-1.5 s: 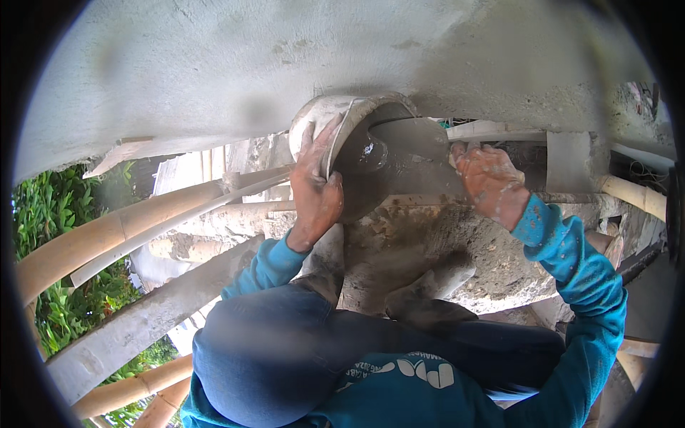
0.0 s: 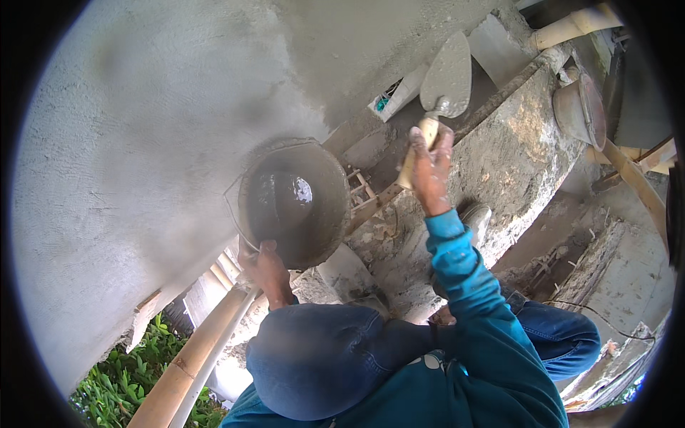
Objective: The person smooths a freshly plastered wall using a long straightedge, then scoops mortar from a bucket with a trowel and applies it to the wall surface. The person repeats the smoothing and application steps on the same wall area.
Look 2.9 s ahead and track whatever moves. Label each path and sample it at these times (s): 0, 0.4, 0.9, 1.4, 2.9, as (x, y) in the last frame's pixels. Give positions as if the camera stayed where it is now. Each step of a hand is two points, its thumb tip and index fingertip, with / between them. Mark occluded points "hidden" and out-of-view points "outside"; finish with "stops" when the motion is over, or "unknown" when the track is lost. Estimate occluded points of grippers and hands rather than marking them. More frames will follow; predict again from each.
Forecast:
mortar bucket with wire handle: (293, 203) (312, 186) (331, 183) (294, 209) (323, 186)
trowel with wooden handle: (442, 94) (403, 168) (361, 204) (405, 188) (387, 192)
left hand: (271, 244)/(261, 222) (301, 221)/(283, 178) (304, 224)/(302, 175) (261, 250)/(252, 226) (310, 235)/(323, 192)
right hand: (412, 130)/(426, 125) (458, 209)/(451, 179) (401, 223)/(394, 202) (445, 232)/(438, 212) (415, 209)/(405, 188)

